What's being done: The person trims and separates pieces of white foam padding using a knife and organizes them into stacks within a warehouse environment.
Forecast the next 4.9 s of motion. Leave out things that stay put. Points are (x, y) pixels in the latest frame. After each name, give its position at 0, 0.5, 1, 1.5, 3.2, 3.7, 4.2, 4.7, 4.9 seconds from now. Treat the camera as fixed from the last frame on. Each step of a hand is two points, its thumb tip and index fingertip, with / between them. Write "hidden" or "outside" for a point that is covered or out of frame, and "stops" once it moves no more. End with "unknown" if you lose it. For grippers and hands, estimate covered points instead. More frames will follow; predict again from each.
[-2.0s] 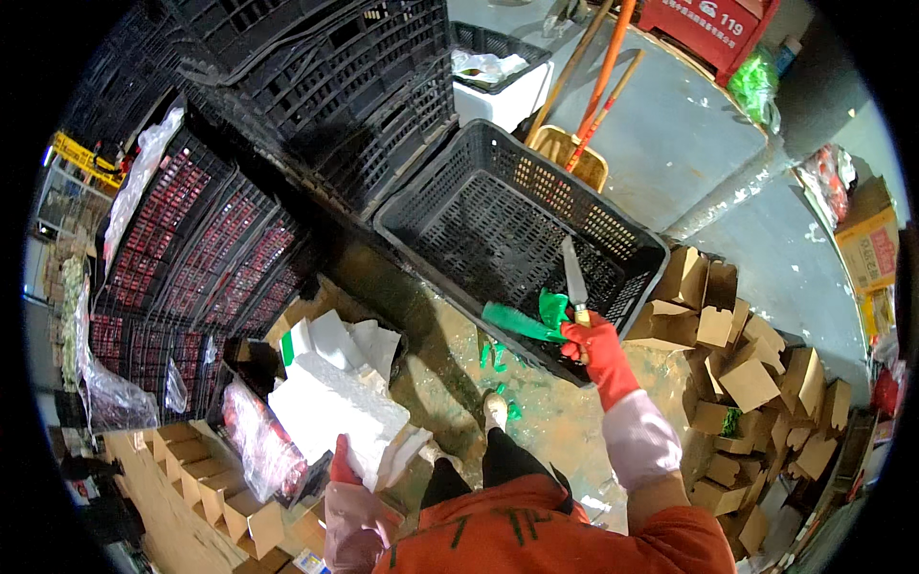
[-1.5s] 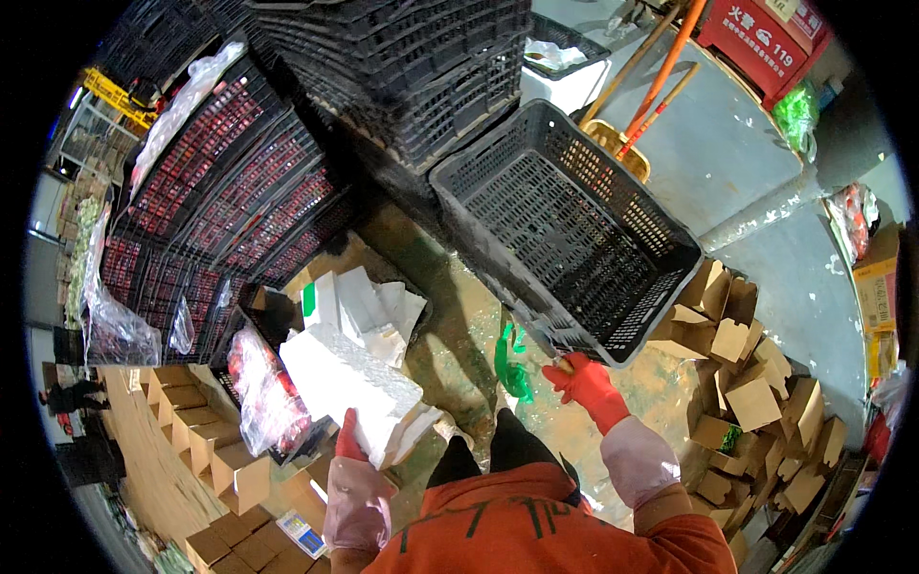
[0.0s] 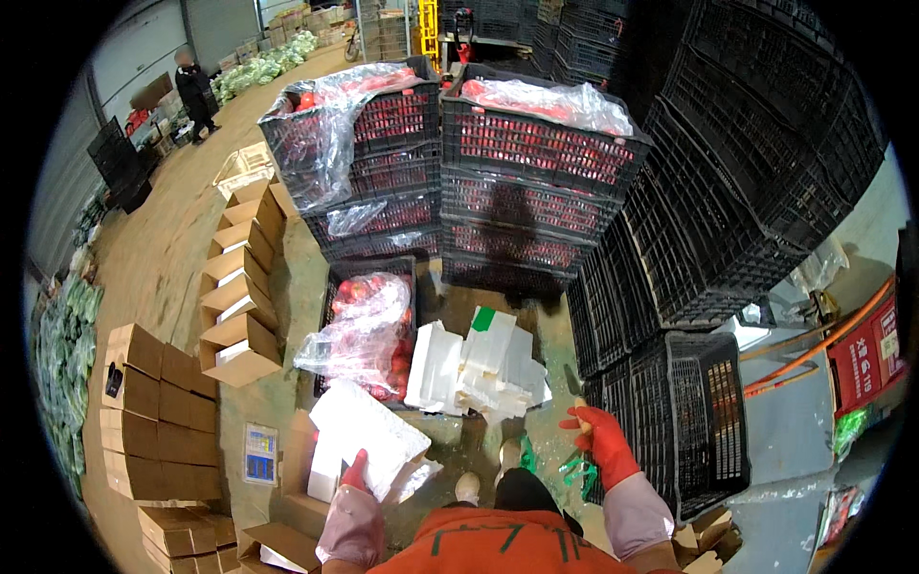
knife with pale wooden handle: (576, 390) (627, 216) (652, 345) (658, 554) outside (808, 559) hidden hidden hidden
stack of white foam sheets: (369, 435) (381, 425) (439, 366) (536, 351) hidden hidden outside outside outside
left hand: (364, 450)/(374, 447) (380, 439)/(395, 436) (427, 369)/(443, 376) (521, 347)/(528, 370) (709, 495)/(699, 500) (711, 507)/(701, 508) outside outside outside
right hand: (580, 409)/(574, 409) (612, 254)/(607, 247) (633, 372)/(631, 369) (638, 548)/(631, 546) outside (796, 568)/(797, 568) (804, 557)/(802, 556) (798, 562)/(809, 551) (770, 569)/(777, 561)

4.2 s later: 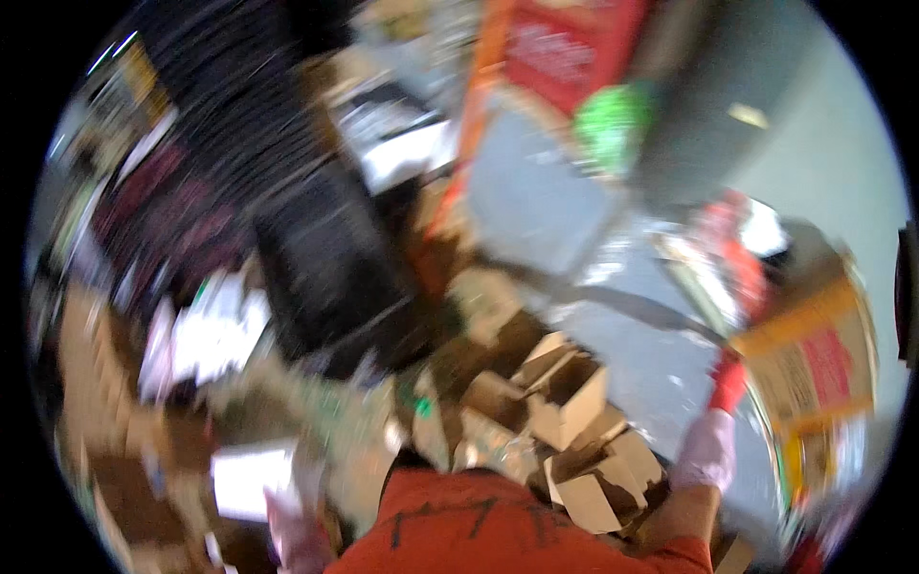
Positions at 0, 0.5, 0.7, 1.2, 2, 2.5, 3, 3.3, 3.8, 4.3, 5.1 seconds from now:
stack of white foam sheets: (256, 481) (270, 524) (266, 527) (237, 529) (180, 400) (180, 419) (181, 440) (188, 439) (194, 448) (179, 414) (199, 567)
left hand: (270, 461)/(287, 453) (275, 536)/(288, 530) (269, 541)/(281, 540) (243, 541)/(251, 541) (185, 411)/(189, 414) (187, 429)/(194, 433) (183, 448)/(189, 453) (188, 443)/(195, 452) (190, 444)/(201, 453) (175, 420)/(186, 417) (201, 569)/outside
right hand: (727, 346)/(724, 344) (736, 352)/(746, 329) (678, 381)/(682, 364) (318, 418)/(322, 404) (185, 386)/(195, 379) (182, 382)/(189, 381) (214, 323)/(224, 329) (227, 314)/(236, 317) (241, 303)/(247, 310) (178, 368)/(187, 376) (152, 479)/(152, 466)

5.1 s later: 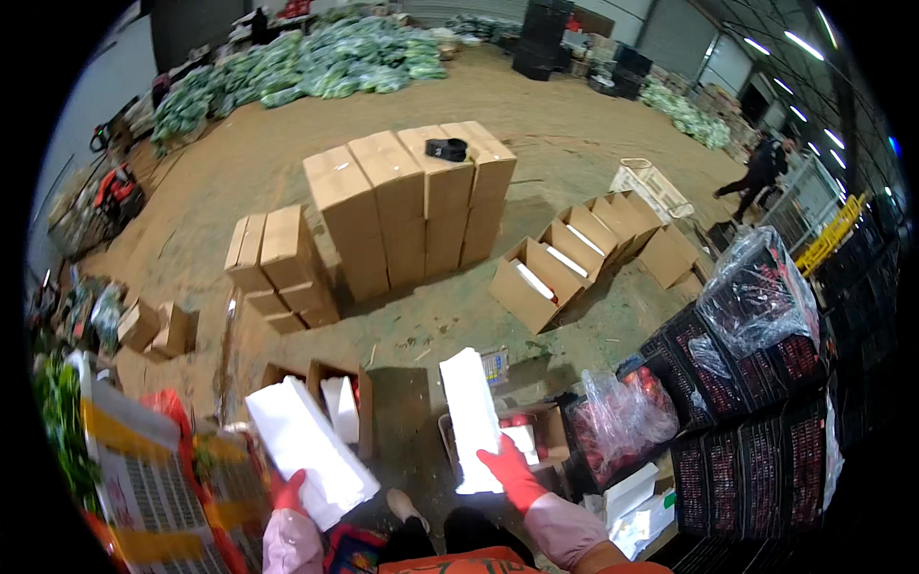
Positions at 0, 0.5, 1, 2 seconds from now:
stack of white foam sheets: (309, 449) (351, 357) (328, 307) (547, 241)
narrow bundle of white foam pieces: (472, 419) (513, 380) (578, 392) (645, 338)
left hand: (306, 473)/(289, 459) (333, 383)/(327, 359) (309, 311)/(303, 299) (535, 242)/(533, 234)
right hand: (481, 455)/(499, 439) (520, 403)/(529, 405) (556, 402)/(566, 412) (640, 355)/(647, 358)

